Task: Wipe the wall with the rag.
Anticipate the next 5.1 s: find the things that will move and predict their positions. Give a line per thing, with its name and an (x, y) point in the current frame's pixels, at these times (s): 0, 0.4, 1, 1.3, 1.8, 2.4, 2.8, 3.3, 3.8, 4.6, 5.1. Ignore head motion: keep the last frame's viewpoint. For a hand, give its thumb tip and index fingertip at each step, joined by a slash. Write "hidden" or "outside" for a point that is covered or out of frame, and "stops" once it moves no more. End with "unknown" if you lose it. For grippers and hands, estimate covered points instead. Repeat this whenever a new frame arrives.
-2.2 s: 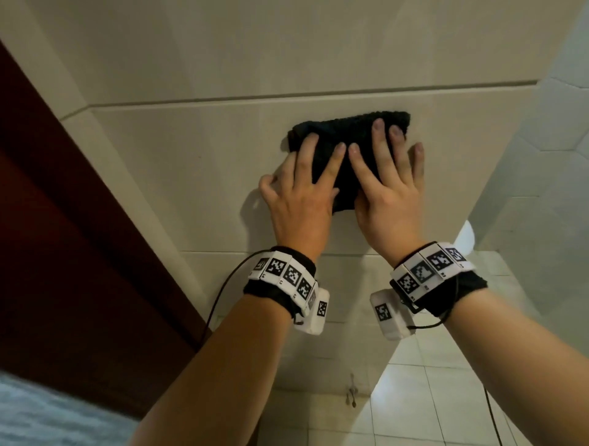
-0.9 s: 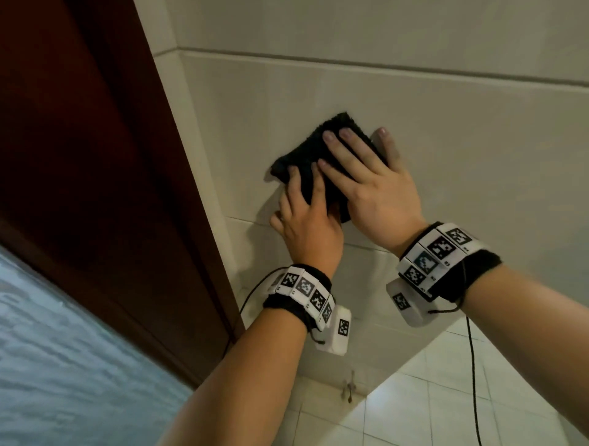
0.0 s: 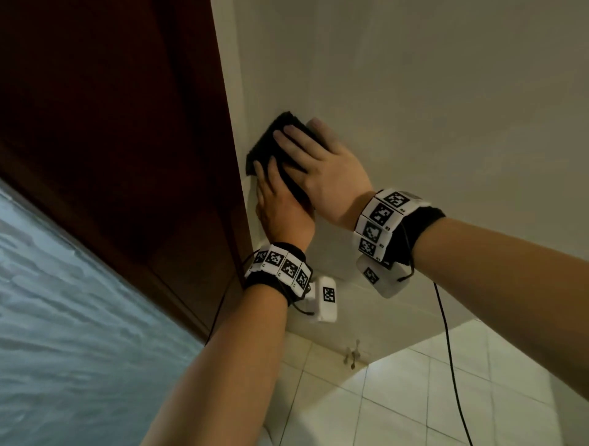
dark folded rag: (287, 156) (282, 166) (344, 186) (413, 207) (511, 238) (472, 246) (418, 242) (342, 219) (319, 213) (489, 266) (530, 277)
left hand: (306, 193)/(270, 160) (308, 190)/(269, 167) (354, 218)/(330, 187) (414, 245)/(395, 206) (498, 282)/(482, 231) (454, 293)/(453, 239) (405, 282)/(406, 230) (340, 248)/(335, 212) (330, 234)/(318, 206) (475, 299)/(481, 260) (509, 301)/(515, 272)
right hand: (300, 175)/(284, 157) (298, 181)/(282, 165) (365, 203)/(349, 187) (439, 233)/(422, 210) (550, 266)/(521, 241) (501, 275)/(481, 244) (451, 284)/(434, 248) (360, 249)/(354, 222) (339, 241)/(333, 212) (527, 310)/(509, 270) (553, 312)/(547, 283)

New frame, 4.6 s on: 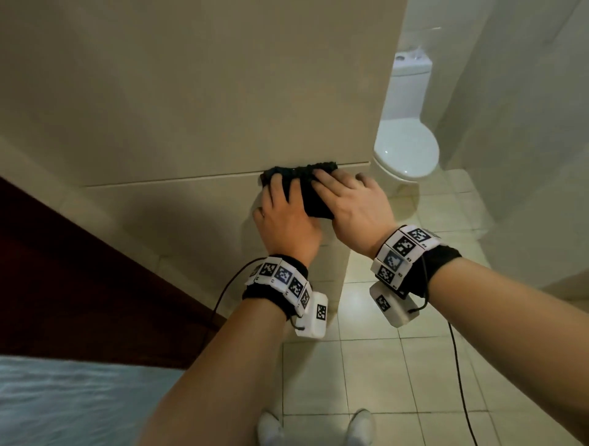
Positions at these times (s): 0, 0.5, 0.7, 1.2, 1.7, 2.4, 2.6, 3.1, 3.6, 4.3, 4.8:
dark folded rag: (302, 188) (335, 184) (335, 183) (324, 131) (330, 10) (328, 60) (326, 105) (318, 127) (228, 137) (71, 144) (13, 101)
left hand: (305, 220)/(297, 186) (331, 210)/(326, 184) (330, 207)/(326, 178) (313, 174)/(309, 122) (315, 75)/outside (319, 112)/(314, 39) (320, 143)/(312, 88) (308, 163)/(302, 117) (231, 167)/(209, 126) (106, 173)/(60, 143) (73, 146)/outside
right hand: (337, 212)/(318, 185) (361, 204)/(348, 183) (359, 202)/(346, 175) (352, 163)/(346, 114) (359, 52)/outside (357, 93)/(361, 28) (354, 129)/(352, 80) (345, 148)/(340, 108) (257, 142)/(236, 117) (93, 150)/(64, 128) (39, 106)/outside

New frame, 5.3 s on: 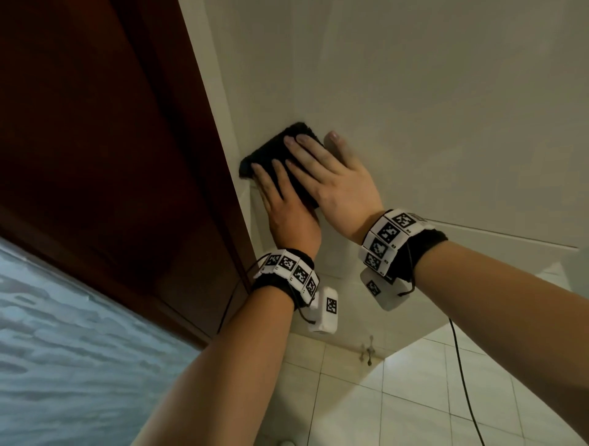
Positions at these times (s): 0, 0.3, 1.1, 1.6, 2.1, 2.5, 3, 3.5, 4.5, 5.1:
dark folded rag: (286, 165) (285, 150) (294, 33) (497, 40) outside outside outside (543, 207) (308, 163) (373, 93)
left hand: (309, 202)/(275, 165) (295, 181)/(271, 144) (306, 76)/(278, 11) (488, 86)/(478, 11) outside outside (575, 197)/outside (509, 229)/(530, 188) (299, 170)/(293, 140) (362, 95)/(352, 37)
right hand: (310, 175)/(290, 151) (312, 163)/(291, 133) (340, 55)/outside (570, 65)/(565, 2) outside outside outside (578, 224)/(578, 214) (320, 157)/(326, 158) (417, 75)/(414, 53)

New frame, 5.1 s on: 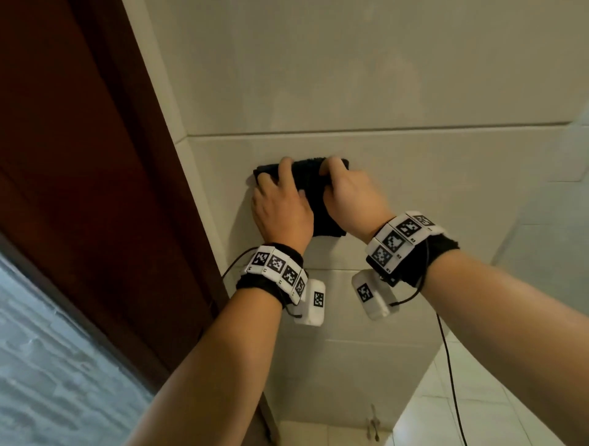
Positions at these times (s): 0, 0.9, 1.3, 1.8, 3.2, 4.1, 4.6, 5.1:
dark folded rag: (306, 194) (429, 138) (554, 136) outside (574, 94) outside outside outside
left hand: (301, 195)/(287, 165) (415, 108)/(408, 95) (526, 82)/(526, 74) outside (586, 62)/(577, 58) outside outside outside
right hand: (329, 183)/(325, 170) (469, 108)/(471, 99) outside outside (569, 66)/(574, 60) outside outside outside

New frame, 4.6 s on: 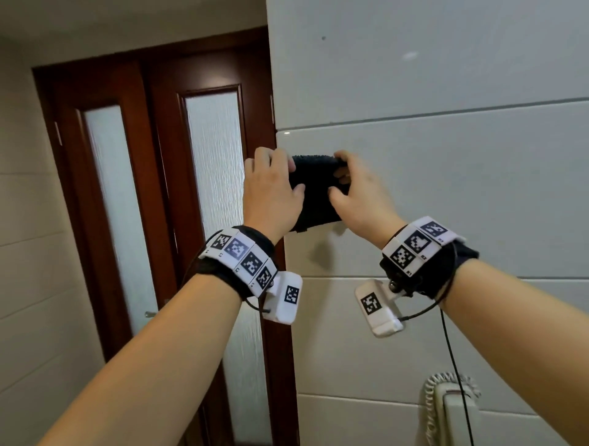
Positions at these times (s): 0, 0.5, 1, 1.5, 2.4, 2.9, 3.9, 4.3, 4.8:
dark folded rag: (315, 191) (311, 163) (311, 157) (311, 154) (425, 145) (366, 149) (307, 153) (348, 150) (444, 144)
left hand: (299, 186)/(290, 169) (302, 177)/(293, 147) (295, 173)/(300, 148) (309, 171)/(303, 144) (424, 166)/(420, 135) (358, 169)/(356, 139) (308, 168)/(304, 143) (349, 168)/(345, 141) (443, 163)/(439, 136)
right hand: (334, 189)/(334, 156) (333, 176)/(327, 122) (330, 177)/(318, 137) (321, 171)/(315, 139) (442, 164)/(436, 124) (376, 167)/(372, 131) (321, 168)/(312, 135) (366, 165)/(356, 131) (464, 164)/(457, 121)

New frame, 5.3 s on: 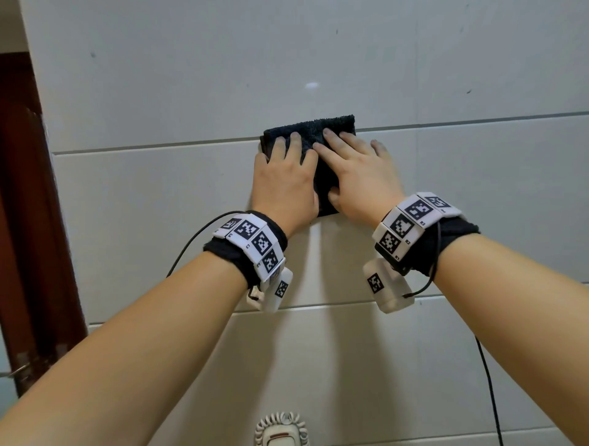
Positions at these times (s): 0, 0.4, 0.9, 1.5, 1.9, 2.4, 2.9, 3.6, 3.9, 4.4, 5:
dark folded rag: (310, 166) (314, 167) (244, 172) (308, 169) (381, 163) (387, 170) (379, 179) (261, 192) (195, 200) (130, 194) (122, 230)
left hand: (308, 189)/(304, 156) (307, 185)/(304, 151) (234, 180)/(229, 156) (303, 182)/(296, 159) (374, 177)/(370, 147) (381, 189)/(374, 158) (368, 202)/(363, 165) (251, 217)/(242, 177) (182, 227)/(172, 188) (118, 219)/(106, 179) (110, 259)/(101, 218)
right hand: (333, 187)/(319, 142) (326, 183)/(323, 134) (262, 188)/(251, 141) (338, 187)/(323, 134) (405, 181)/(397, 128) (401, 178)/(398, 153) (388, 187)/(376, 143) (257, 204)/(253, 156) (194, 213)/(184, 167) (129, 206)/(117, 157) (127, 241)/(109, 196)

